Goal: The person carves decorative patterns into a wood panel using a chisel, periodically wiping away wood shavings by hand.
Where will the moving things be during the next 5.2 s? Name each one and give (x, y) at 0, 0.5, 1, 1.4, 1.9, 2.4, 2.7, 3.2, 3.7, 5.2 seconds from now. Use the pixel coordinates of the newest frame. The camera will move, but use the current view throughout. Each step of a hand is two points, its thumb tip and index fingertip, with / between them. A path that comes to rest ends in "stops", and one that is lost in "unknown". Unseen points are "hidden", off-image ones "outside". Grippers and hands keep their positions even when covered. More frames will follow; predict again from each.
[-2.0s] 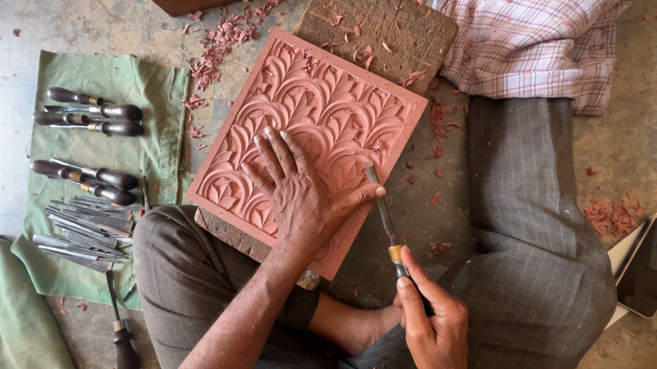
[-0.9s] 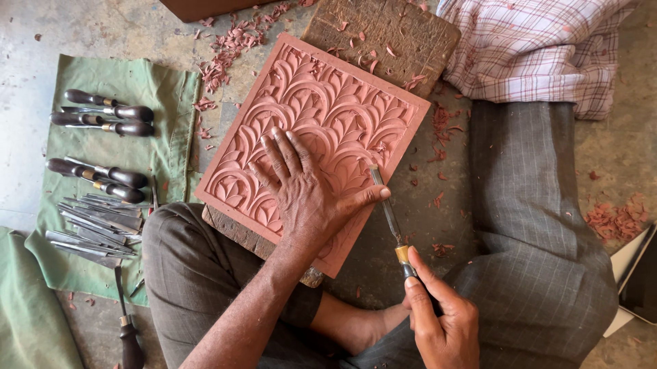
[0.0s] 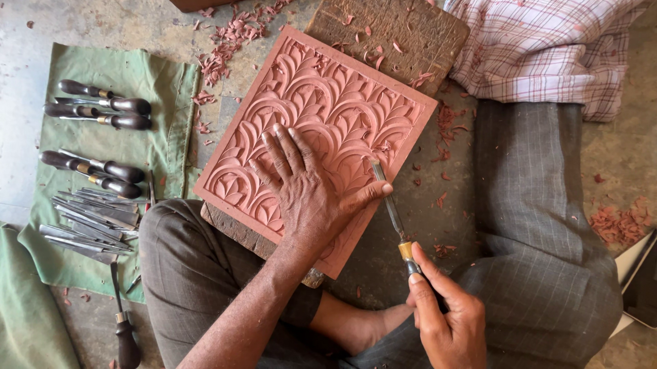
chisel with dark handle and brass ferrule: (407, 251) (407, 252) (405, 252) (409, 254) (407, 249) (405, 242) (428, 246) (407, 258) (406, 256) (403, 246)
right hand: (414, 279)/(416, 245) (415, 281)/(417, 247) (415, 281)/(414, 248) (419, 284)/(418, 250) (417, 276)/(417, 243) (415, 271)/(414, 236) (433, 280)/(437, 245) (414, 287)/(417, 253) (413, 286)/(414, 251) (411, 274)/(413, 241)

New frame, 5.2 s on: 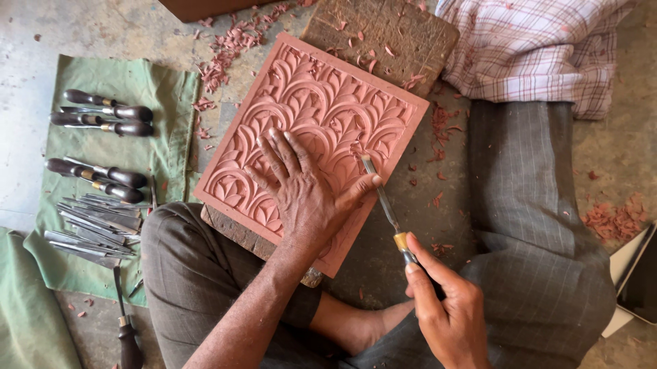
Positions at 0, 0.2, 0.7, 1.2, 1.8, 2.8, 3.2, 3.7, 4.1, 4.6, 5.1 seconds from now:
chisel with dark handle and brass ferrule: (402, 242) (404, 245) (405, 244) (403, 237) (406, 259) (408, 254) (406, 248) (408, 246) stops
left hand: (376, 185)/(285, 137) (378, 188)/(284, 138) (378, 185)/(282, 136) (375, 182)/(282, 135) (384, 197)/(285, 138) (384, 194)/(285, 137) (382, 190)/(286, 138) (381, 187)/(284, 137) stops
right hand: (411, 269)/(412, 236) (413, 273)/(412, 240) (414, 271)/(412, 238) (411, 263)/(410, 230) (415, 288)/(415, 255) (419, 282)/(416, 250) (417, 275)/(415, 243) (419, 274)/(417, 241) (421, 275)/(417, 241) (422, 274)/(418, 239) (422, 269)/(418, 235)

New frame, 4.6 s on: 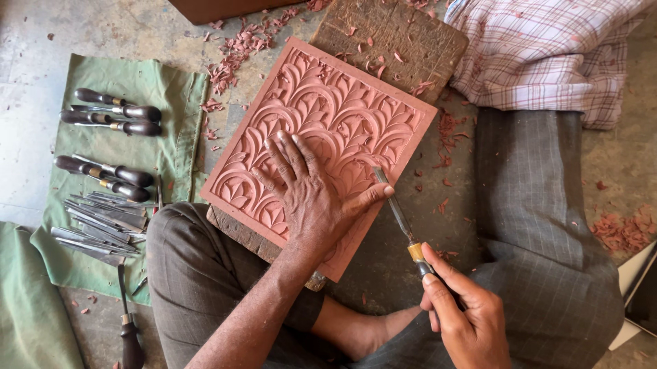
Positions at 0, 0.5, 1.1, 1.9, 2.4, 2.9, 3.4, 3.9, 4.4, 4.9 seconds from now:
chisel with dark handle and brass ferrule: (417, 252) (415, 248) (437, 256) (307, 321) (261, 265) (305, 232) (296, 231) (296, 226) (278, 214) (338, 259)
carved reddish wood panel: (319, 159) (319, 159) (319, 159) (319, 159) (319, 159) (319, 159) (319, 159) (319, 159) (319, 159) (304, 165)
left hand: (387, 196)/(292, 139) (385, 191)/(292, 137) (415, 274)/(401, 198) (147, 233)/(174, 238) (174, 192)/(193, 200) (244, 147)/(164, 106) (254, 158)/(203, 120) (256, 155)/(203, 120) (246, 150)/(199, 119) (234, 147)/(202, 147)
right hand: (426, 280)/(423, 245) (427, 276)/(423, 241) (442, 288)/(447, 252) (325, 348)/(319, 317) (268, 302)/(269, 269) (301, 262)/(312, 231) (294, 262)/(304, 228) (297, 256)/(306, 222) (278, 244)/(289, 211) (333, 304)/(350, 259)

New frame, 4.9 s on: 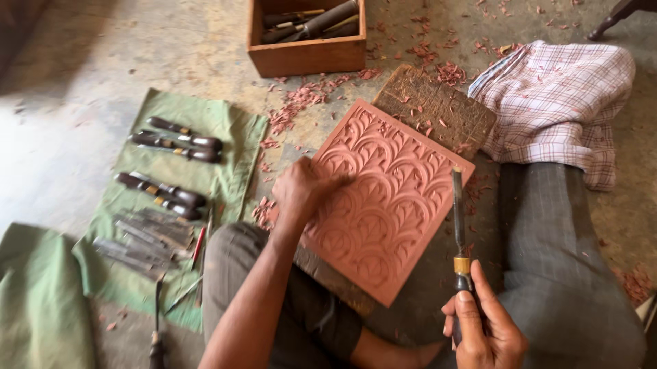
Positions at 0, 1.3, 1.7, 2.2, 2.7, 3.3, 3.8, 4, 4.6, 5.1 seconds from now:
chisel with dark handle and brass ferrule: (462, 265) outside outside outside outside (383, 352) (377, 332) (372, 327) (375, 319) (373, 319)
carved reddish wood panel: (377, 198) (382, 264) stops
left hand: (352, 179)/(312, 177) outside outside (167, 360)/outside (179, 335)/(197, 351) (327, 298)/(299, 251) (347, 279)/(313, 231) (365, 266)/(312, 214) (382, 256)/(309, 196) (381, 257)/(310, 196)
right hand: (461, 298)/(472, 265) outside outside outside outside outside/(392, 354) (371, 364)/(386, 333) (368, 357)/(380, 329) (370, 345)/(382, 320) (367, 348)/(380, 320)

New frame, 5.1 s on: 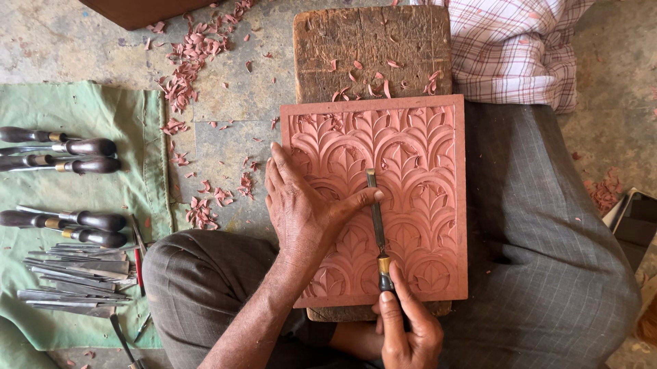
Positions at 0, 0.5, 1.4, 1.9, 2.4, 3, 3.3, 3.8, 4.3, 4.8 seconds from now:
chisel with dark handle and brass ferrule: (384, 265) (381, 265) (375, 257) (371, 240) (380, 260) (379, 254) (377, 241) (383, 259) (379, 244) (382, 257)
left hand: (378, 200)/(270, 148) (375, 201)/(269, 148) (371, 192)/(268, 147) (363, 179)/(267, 150) (373, 198)/(266, 147) (371, 192)/(265, 148) (367, 182)/(265, 151) (371, 199)/(264, 151) (366, 186)/(263, 151) (370, 196)/(263, 147)
right hand: (384, 297)/(392, 265) (382, 297)/(390, 266) (376, 289)/(383, 257) (376, 276)/(381, 243) (382, 294)/(388, 261) (382, 285)/(387, 253) (383, 276)/(387, 244) (386, 290)/(390, 259) (383, 278)/(386, 247) (386, 289)/(390, 257)

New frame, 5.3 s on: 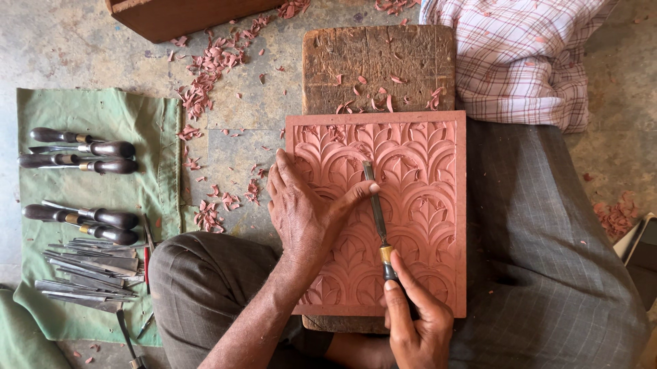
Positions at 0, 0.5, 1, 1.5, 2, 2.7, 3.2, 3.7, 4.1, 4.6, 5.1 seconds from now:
chisel with dark handle and brass ferrule: (387, 254) (390, 259) (390, 253) (388, 245) (392, 249) (384, 234) (387, 254) (388, 246) (387, 242) stops
left hand: (375, 194)/(275, 154) (375, 198)/(274, 151) (375, 191)/(271, 148) (371, 186)/(271, 148) (373, 189)/(274, 147) (361, 176)/(270, 148) (370, 193)/(266, 142) (368, 187)/(265, 142) (364, 184)/(262, 142) (367, 187)/(264, 142) (364, 181)/(261, 141)
right hand: (389, 287)/(394, 255) (393, 290)/(397, 258) (395, 286)/(398, 254) (395, 279)/(398, 246) (399, 281)/(401, 249) (395, 267)/(395, 231) (394, 287)/(395, 255) (394, 277)/(395, 244) (396, 276)/(396, 241) (401, 277)/(400, 243) (402, 273)/(400, 238)

